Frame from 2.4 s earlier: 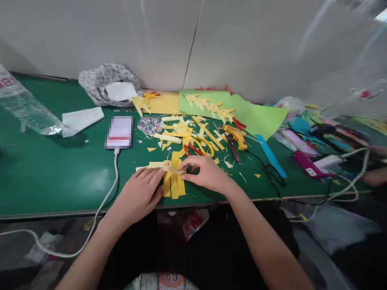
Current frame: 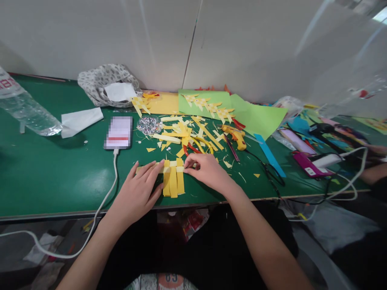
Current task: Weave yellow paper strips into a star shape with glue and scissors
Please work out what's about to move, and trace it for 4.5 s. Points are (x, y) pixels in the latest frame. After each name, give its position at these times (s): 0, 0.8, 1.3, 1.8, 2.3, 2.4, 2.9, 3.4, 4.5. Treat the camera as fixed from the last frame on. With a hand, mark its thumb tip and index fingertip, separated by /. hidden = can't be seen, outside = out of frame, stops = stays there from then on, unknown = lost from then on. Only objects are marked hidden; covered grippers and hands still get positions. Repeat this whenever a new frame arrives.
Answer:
woven yellow paper strips: (173, 176) (173, 175) (172, 175) (174, 175) (175, 169) (175, 167) (177, 163) (175, 159) (175, 164)
left hand: (162, 183)/(166, 164) (161, 183)/(167, 164) (148, 167)/(155, 160) (163, 173)/(163, 163) (172, 158)/(174, 149) (174, 154)/(175, 146) (176, 150)/(177, 137) (179, 153)/(175, 143) (181, 163)/(179, 150)
right hand: (185, 170)/(186, 169) (185, 168)/(185, 169) (174, 173)/(174, 160) (171, 178)/(169, 161) (175, 167)/(179, 148) (175, 166)/(180, 146) (181, 156)/(182, 150) (178, 157)/(182, 152) (182, 155)/(185, 151)

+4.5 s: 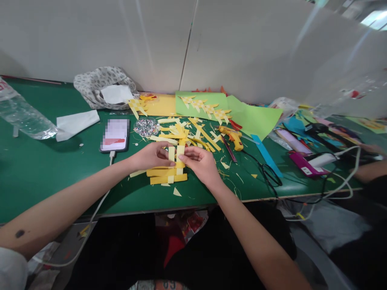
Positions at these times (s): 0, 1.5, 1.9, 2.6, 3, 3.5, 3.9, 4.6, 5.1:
woven yellow paper strips: (171, 167) (171, 167) (181, 151) (178, 147) (175, 146) (171, 149) (172, 150) (175, 158) (178, 164)
left hand: (177, 165)/(175, 152) (177, 158)/(173, 158) (176, 153)/(172, 140) (171, 148)/(168, 137) (171, 145)/(168, 137) (173, 149)/(173, 143) (173, 152)/(174, 145) (176, 157)/(180, 148) (176, 155)/(173, 152)
right hand: (178, 157)/(181, 153) (172, 167)/(176, 154) (186, 150)/(195, 140) (186, 150)/(189, 145) (184, 151)/(188, 149) (180, 154)/(183, 150) (180, 156)/(185, 149) (180, 157)/(190, 142) (180, 159)/(190, 141)

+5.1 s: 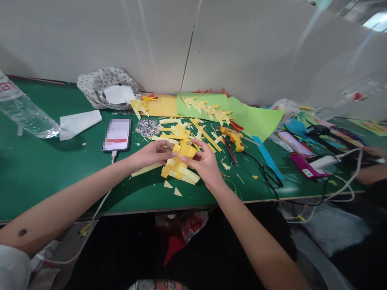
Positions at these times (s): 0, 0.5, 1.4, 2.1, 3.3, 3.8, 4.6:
left hand: (178, 155)/(175, 152) (178, 158)/(174, 153) (179, 161)/(176, 153) (178, 164)/(176, 158) (178, 169)/(177, 165) (177, 167)/(179, 164) (177, 170)/(180, 165)
right hand: (181, 159)/(191, 141) (177, 161)/(186, 144) (180, 159)/(188, 143) (183, 155)/(191, 143) (182, 160)/(190, 142) (185, 159)/(191, 144) (180, 161)/(186, 147)

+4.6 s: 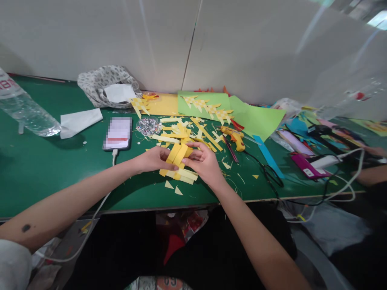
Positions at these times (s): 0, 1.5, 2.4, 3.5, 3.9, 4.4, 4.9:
woven yellow paper strips: (178, 163) (173, 155) (173, 155) (173, 156) (173, 158) (179, 153) (184, 159)
left hand: (178, 169)/(181, 164) (177, 155)/(176, 155) (177, 154)/(176, 154) (179, 158)/(180, 155) (180, 159)/(181, 156) (178, 157)/(177, 154) (179, 158)/(177, 157)
right hand: (181, 160)/(187, 146) (183, 165)/(188, 149) (192, 148)/(196, 141) (181, 163)/(180, 148) (180, 164)/(180, 148) (184, 160)/(188, 145) (184, 159)/(190, 142)

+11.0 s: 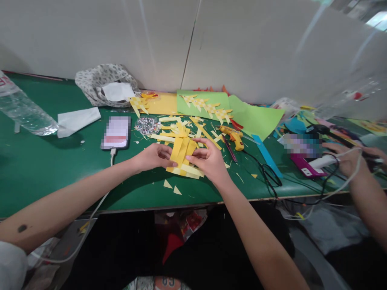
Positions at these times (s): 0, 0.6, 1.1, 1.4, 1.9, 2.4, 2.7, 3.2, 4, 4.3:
woven yellow paper strips: (183, 158) (180, 159) (180, 159) (178, 156) (176, 151) (172, 156) (172, 157) (172, 155) (171, 160) (182, 150)
left hand: (177, 165)/(178, 160) (177, 168)/(182, 156) (178, 169)/(183, 156) (178, 166)/(181, 153) (178, 163)/(181, 153) (179, 160)/(181, 149) (180, 161)/(181, 152) (180, 161)/(180, 150) (178, 158)/(177, 146) (166, 135)/(170, 126)
right hand: (186, 157)/(193, 141) (182, 158)/(189, 143) (182, 157)/(189, 143) (183, 156)/(191, 141) (183, 160)/(187, 142) (182, 161)/(185, 144) (184, 162)/(185, 146) (179, 165)/(181, 149) (183, 157)/(185, 157) (204, 151)/(198, 151)

